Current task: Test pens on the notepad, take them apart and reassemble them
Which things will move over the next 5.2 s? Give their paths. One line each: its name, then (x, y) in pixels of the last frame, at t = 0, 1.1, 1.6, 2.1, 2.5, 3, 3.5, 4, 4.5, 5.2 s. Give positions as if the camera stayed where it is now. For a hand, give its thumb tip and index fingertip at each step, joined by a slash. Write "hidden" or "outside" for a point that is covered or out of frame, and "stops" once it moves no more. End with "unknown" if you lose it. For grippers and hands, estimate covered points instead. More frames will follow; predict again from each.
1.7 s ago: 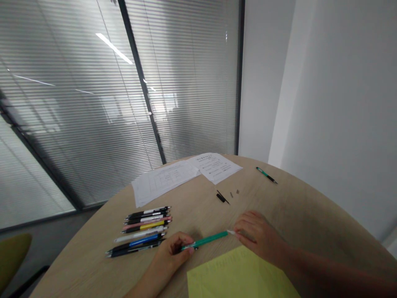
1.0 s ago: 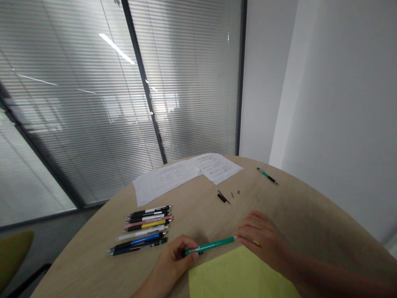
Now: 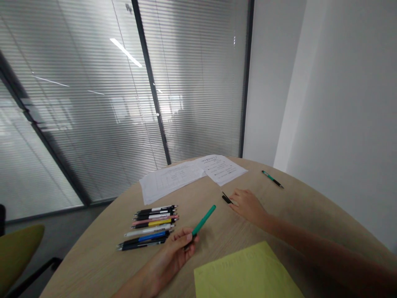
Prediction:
green pen barrel: (202, 223) (213, 238) (216, 251) (211, 242) (203, 229) (200, 226) (204, 232) (206, 236) (209, 241) (202, 229)
black rubber pen grip: (226, 199) (238, 230) (235, 247) (226, 237) (215, 222) (212, 219) (218, 226) (221, 231) (224, 236) (212, 221)
thin ink refill: (225, 195) (225, 195) (225, 195) (225, 195) (228, 197) (231, 213) (246, 222) (246, 226) (242, 231) (222, 214)
left hand: (195, 238)/(192, 234) (203, 246)/(198, 249) (210, 259)/(203, 258) (203, 248)/(198, 249) (195, 235)/(191, 239) (192, 232)/(189, 234) (195, 239)/(192, 239) (197, 242)/(194, 243) (202, 246)/(197, 247) (193, 239)/(192, 239)
right hand: (231, 204)/(231, 202) (247, 229)/(243, 231) (244, 246)/(238, 247) (242, 219)/(237, 218) (236, 203)/(236, 206) (247, 217)/(244, 218) (265, 222)/(263, 229) (266, 222)/(260, 229) (261, 232)/(254, 229) (240, 199)/(238, 196)

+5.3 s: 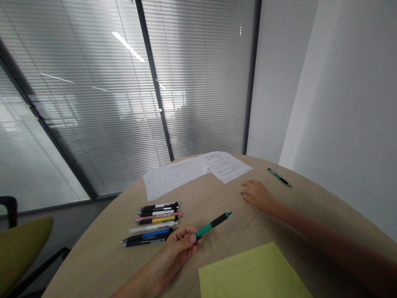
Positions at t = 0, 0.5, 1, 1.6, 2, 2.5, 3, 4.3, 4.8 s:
green pen barrel: (207, 228) (210, 230) (213, 237) (214, 238) (216, 243) (218, 246) (220, 251) (211, 234) (213, 237)
black rubber pen grip: (218, 220) (223, 224) (229, 233) (229, 233) (233, 239) (234, 243) (238, 251) (226, 230) (228, 233)
thin ink refill: (230, 214) (234, 219) (241, 229) (242, 230) hidden hidden hidden hidden hidden
small pen spring: (240, 197) (239, 199) (249, 225) (248, 230) (247, 236) (249, 242) hidden hidden hidden
metal pen tip cone: (249, 192) (249, 192) (249, 192) (249, 192) (249, 192) (249, 192) (249, 192) (245, 223) (245, 230)
left hand: (198, 238)/(196, 237) (202, 235)/(199, 238) (206, 242)/(201, 243) (206, 245)/(201, 245) (208, 249)/(203, 249) (211, 252)/(205, 251) (214, 257)/(207, 255) (204, 240)/(199, 241) (205, 243)/(200, 242)
right hand: (243, 196)/(242, 195) (243, 200)/(242, 202) (258, 223)/(255, 228) (258, 227)/(255, 232) (254, 235)/(251, 239) (255, 243)/(246, 239) (254, 253)/(243, 247) (245, 227)/(246, 224) (244, 235)/(243, 233)

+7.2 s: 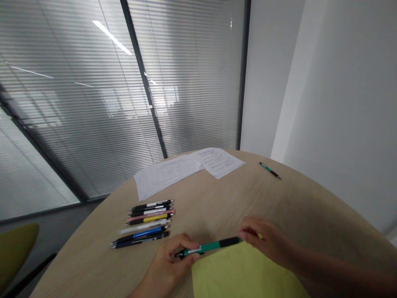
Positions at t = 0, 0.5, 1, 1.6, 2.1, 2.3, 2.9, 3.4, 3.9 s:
green pen barrel: (211, 246) (211, 245) (212, 247) (212, 246) (212, 248) (214, 250) (213, 250) (210, 245) (204, 251)
left hand: (202, 253)/(196, 255) (202, 255)/(196, 255) (202, 255)/(196, 255) (203, 255)/(197, 255) (203, 256)/(197, 255) (204, 260)/(198, 260) (201, 258)/(198, 257) (204, 251)/(200, 256) (206, 265)/(206, 261)
right hand: (240, 231)/(246, 243) (241, 238)/(244, 244) (242, 241)/(242, 242) (241, 236)/(243, 242) (241, 241)/(244, 244) (243, 240)/(248, 246) (244, 244)/(246, 250) (232, 238)/(219, 232) (218, 248)/(202, 242)

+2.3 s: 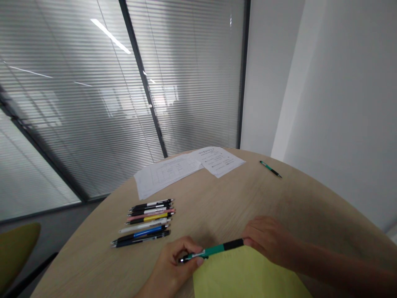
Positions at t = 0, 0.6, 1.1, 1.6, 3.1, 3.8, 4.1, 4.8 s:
green pen barrel: (214, 249) (213, 249) (210, 244) (205, 250) (284, 190) (287, 189) (280, 189) (276, 192)
black rubber pen grip: (233, 244) (233, 244) (224, 237) hidden (282, 211) (286, 210) (270, 203) (269, 205)
metal pen tip cone: hidden hidden hidden hidden (282, 222) (285, 221) (264, 212) (264, 216)
yellow notepad: (246, 273) (246, 273) (246, 273) (246, 273) (256, 270) (254, 268) (253, 267) (247, 263)
left hand: (204, 259)/(199, 259) (202, 257)/(198, 256) (204, 250)/(200, 255) (207, 264)/(206, 260) outside/(227, 270) unknown
right hand: (243, 239)/(249, 245) (244, 243)/(246, 248) (232, 237)/(219, 231) (219, 246)/(202, 241) (284, 162)/(294, 186) (282, 166)/(277, 179) (271, 174)/(267, 175) (267, 173)/(265, 179)

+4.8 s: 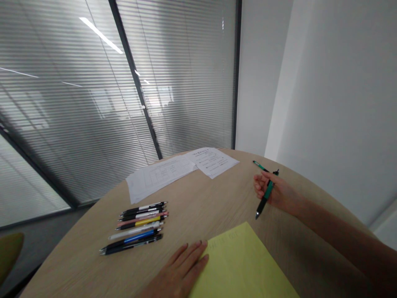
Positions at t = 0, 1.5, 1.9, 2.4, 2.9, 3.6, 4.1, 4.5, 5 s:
green pen barrel: (268, 192) (273, 189) (276, 188) (256, 198) (261, 206) (258, 209) stops
black rubber pen grip: (261, 205) (270, 207) (268, 205) (242, 209) (241, 211) (246, 218) stops
metal pen tip cone: (257, 216) (267, 217) (264, 214) (231, 215) (233, 213) hidden hidden hidden hidden
right hand: (259, 174)/(257, 179) (272, 164)/(271, 180) (265, 173)/(269, 180) (258, 180)/(244, 198) (239, 211)/(237, 209) (237, 219)/(245, 222) (238, 221)/(246, 223) (240, 223)/(246, 225) (237, 220)/(245, 223)

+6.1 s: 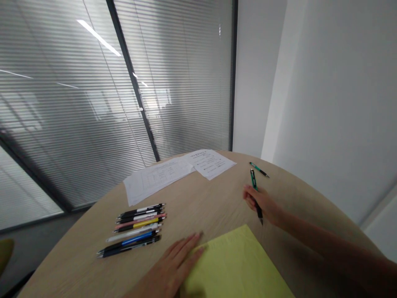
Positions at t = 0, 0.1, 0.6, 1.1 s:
green pen barrel: (256, 194) (255, 195) (245, 180) (254, 175)
black rubber pen grip: (259, 212) (261, 210) (249, 194) (253, 192)
metal pen tip cone: (262, 223) (265, 221) (252, 203) (253, 201)
left hand: outside/(206, 250) outside/(200, 241) (191, 296)/(199, 240) unknown
right hand: (244, 185)/(244, 198) (245, 180)/(239, 185) (238, 166)/(236, 169) (249, 152)/(258, 169)

